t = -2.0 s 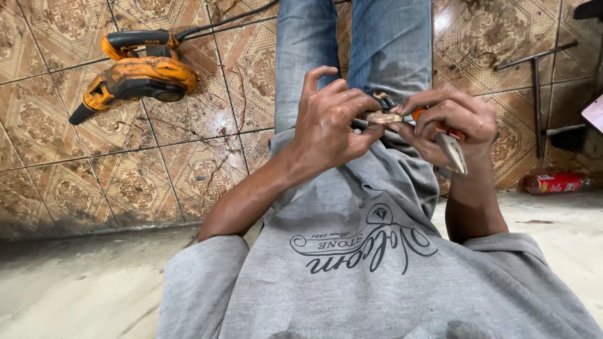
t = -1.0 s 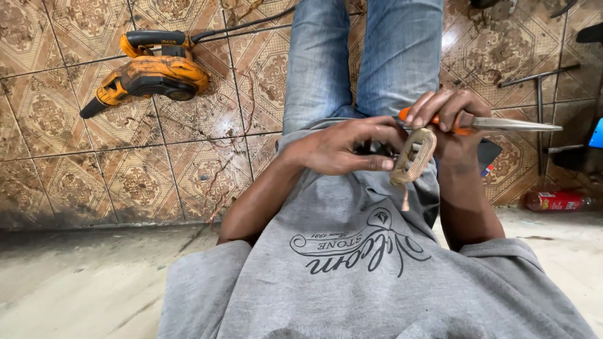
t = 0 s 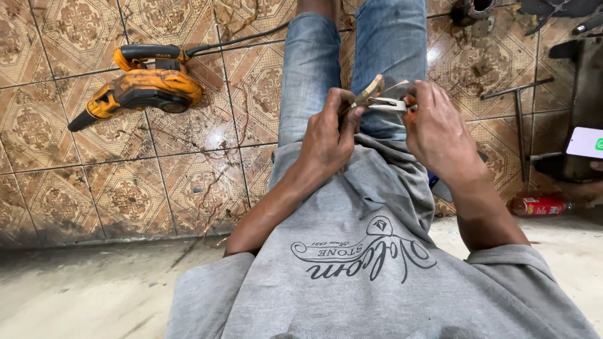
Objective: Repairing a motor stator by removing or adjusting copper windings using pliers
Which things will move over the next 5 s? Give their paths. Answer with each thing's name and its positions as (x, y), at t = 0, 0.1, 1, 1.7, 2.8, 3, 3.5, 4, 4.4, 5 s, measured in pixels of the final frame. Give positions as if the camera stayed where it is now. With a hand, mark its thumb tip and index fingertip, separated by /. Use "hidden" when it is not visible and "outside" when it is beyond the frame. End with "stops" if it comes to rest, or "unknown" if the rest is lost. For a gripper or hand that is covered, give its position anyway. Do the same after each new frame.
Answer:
copper field coil with black lead and ring terminal: (367, 93) (366, 90) (369, 82) (395, 100) (359, 106) (358, 111) (366, 114) (368, 130) (371, 120) (329, 105)
orange-handled long-nose pliers: (403, 105) (398, 105) (389, 110) (395, 136) (386, 134) (386, 138) (389, 132) (396, 146) (391, 143) (390, 197)
left hand: (359, 108)/(356, 104) (357, 105)/(355, 102) (343, 96)/(357, 87) (379, 109)/(378, 101) (360, 89)/(378, 105) (371, 93)/(386, 110) (368, 82)/(378, 106) (381, 145)/(395, 137) (350, 104)/(381, 126) (323, 34)/(322, 77)
right hand: (409, 116)/(409, 97) (399, 120)/(405, 103) (376, 114)/(391, 99) (372, 165)/(378, 155) (360, 159)/(383, 139) (359, 165)/(366, 141) (392, 124)/(392, 123) (373, 149)/(356, 116) (369, 150)/(373, 134) (366, 177)/(376, 181)

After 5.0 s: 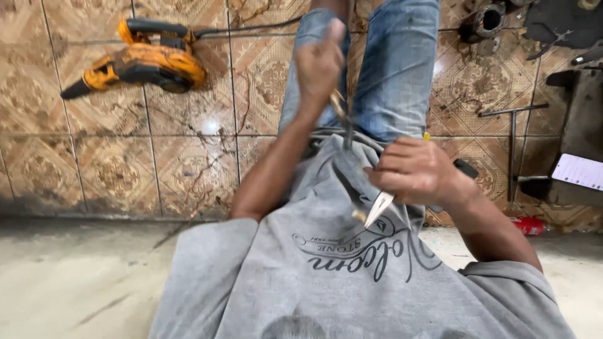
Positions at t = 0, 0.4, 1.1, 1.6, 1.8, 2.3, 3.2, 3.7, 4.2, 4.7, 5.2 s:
copper field coil with black lead and ring terminal: (336, 99) (306, 106) (210, 143) (247, 143) (256, 148) (274, 144) (300, 124) (276, 68) (310, 106) (330, 100) (335, 98)
orange-handled long-nose pliers: (386, 196) (427, 108) (283, 133) (325, 125) (333, 126) (327, 129) (333, 115) (334, 144) (343, 139) (351, 128) (367, 123)
left hand: (339, 26)/(333, 69) (298, 42)/(308, 88) (170, 79)/(208, 134) (263, 83)/(233, 114) (291, 79)/(240, 110) (316, 69)/(258, 95) (329, 45)/(287, 78) (236, 3)/(271, 36) (265, 50)/(302, 83) (317, 63)/(330, 85) (331, 57)/(342, 73)
right hand: (365, 174)/(374, 179) (405, 107)/(410, 98) (273, 143)/(282, 135) (308, 139)/(307, 112) (328, 132)/(324, 111) (326, 132)/(326, 114) (346, 118)/(343, 111) (316, 153)/(334, 151) (333, 152)/(322, 144) (336, 133)/(342, 146) (350, 131)/(350, 113)

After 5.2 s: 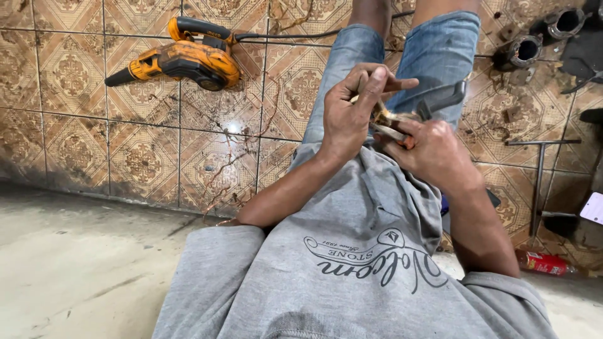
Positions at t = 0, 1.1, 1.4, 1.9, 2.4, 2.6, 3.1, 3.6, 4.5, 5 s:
copper field coil with black lead and ring terminal: (379, 108) (324, 133) (328, 129) (366, 140) (488, 155) (558, 167) (475, 203) (368, 181) (384, 141) (381, 141)
orange-handled long-nose pliers: (400, 137) (400, 174) (400, 166) (425, 141) (538, 172) (595, 184) (551, 213) (415, 151) (411, 159) (414, 158)
left hand: (382, 70)/(388, 86) (331, 69)/(327, 125) (337, 65)/(331, 121) (334, 77)/(369, 144) (498, 84)/(496, 161) outside/(553, 176) (474, 203)/(512, 161) (347, 188)/(353, 170) (370, 154)/(367, 131) (371, 152)/(363, 138)
right hand: (383, 144)/(384, 127) (379, 192)/(365, 149) (373, 177)/(366, 148) (397, 142)/(391, 138) (489, 167)/(503, 153) (557, 161)/(572, 134) (521, 207)/(520, 195) (387, 141)/(396, 141) (414, 165)/(411, 176) (406, 166)/(423, 171)

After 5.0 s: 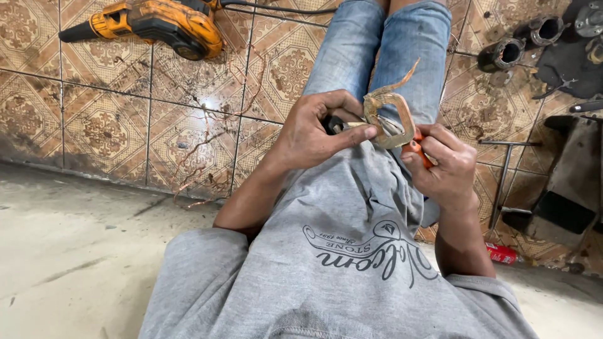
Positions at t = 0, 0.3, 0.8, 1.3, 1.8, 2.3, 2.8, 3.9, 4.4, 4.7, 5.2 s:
copper field coil with black lead and ring terminal: (388, 120) (391, 119) (391, 112) (407, 132) (398, 129) (403, 123) (392, 116) (304, 72) (298, 94) (340, 120) (362, 104)
orange-handled long-nose pliers: (411, 143) (413, 141) (418, 139) (410, 162) (417, 157) (421, 146) (415, 145) (361, 111) (370, 104) (377, 146) (394, 129)
left hand: (377, 131)/(369, 115) (378, 128)/(370, 120) (377, 122)/(366, 134) (392, 112)/(384, 137) (418, 168)/(423, 86) (433, 156)/(416, 73) (414, 136)/(404, 83) (266, 52)/(349, 64) (282, 113)/(330, 68) (376, 161)/(321, 67) (400, 127)/(363, 40)
right hand: (403, 150)/(416, 157) (397, 150)/(421, 150) (399, 150)/(423, 152) (411, 162)/(406, 185) (403, 162)/(408, 177) (415, 146)/(420, 147) (399, 153)/(410, 158) (351, 114)/(358, 122) (368, 111)/(368, 128) (365, 157)/(369, 148) (379, 135)/(395, 134)

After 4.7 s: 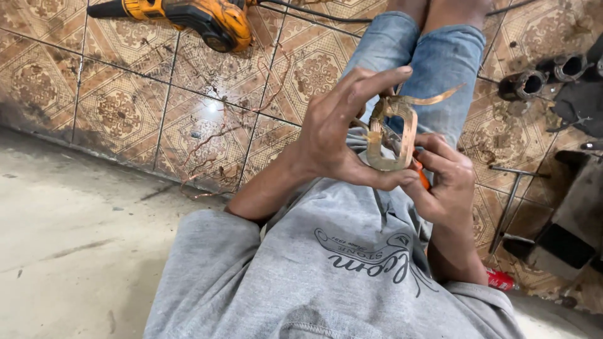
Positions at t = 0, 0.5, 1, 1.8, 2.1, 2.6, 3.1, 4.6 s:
copper field coil with black lead and ring terminal: (391, 134) (409, 121) (409, 130) (416, 119) (425, 131) (423, 129) (422, 130) (439, 143)
orange-handled long-nose pliers: (413, 163) (431, 148) (431, 156) (423, 152) (428, 163) (423, 163) (429, 168) (432, 158)
left hand: (418, 178)/(385, 81) (439, 147)/(425, 60) (430, 166)/(406, 74) (422, 132)/(407, 69) (443, 170)/(412, 76) (441, 162)/(404, 73) (447, 163)/(404, 83) (441, 153)/(459, 157)
right hand: (402, 172)/(402, 163) (415, 151)/(430, 153) (415, 163)/(432, 182) (415, 159)/(424, 174) (427, 162)/(416, 151) (423, 172)/(412, 166) (426, 159)/(432, 180) (411, 152)/(410, 146)

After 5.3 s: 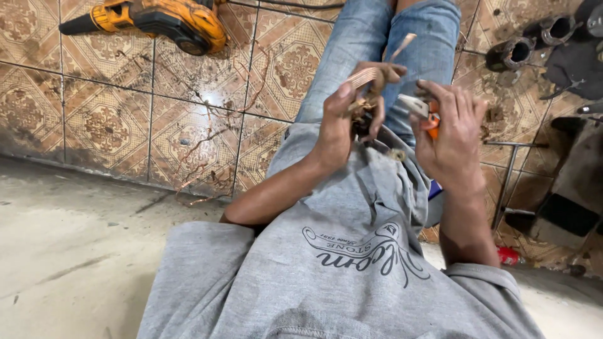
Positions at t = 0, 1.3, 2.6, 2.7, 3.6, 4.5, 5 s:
copper field coil with black lead and ring terminal: (364, 87) (351, 136) (372, 98) (369, 94) (302, 63) (380, 80) (401, 89)
orange-handled long-nose pliers: (426, 114) (380, 148) (366, 141) (362, 138) (419, 117) (428, 128) (395, 144)
left hand: (349, 84)/(394, 83) (371, 162)/(353, 90) (344, 90)/(396, 108) (335, 81)/(398, 76) (277, 51)/(330, 45) (363, 57)/(390, 87) (384, 73)/(410, 51)
right hand: (410, 116)/(424, 86) (366, 160)/(364, 123) (340, 148)/(356, 153) (339, 152)/(348, 162) (406, 117)/(398, 98) (434, 126)/(422, 133) (413, 146)/(403, 157)

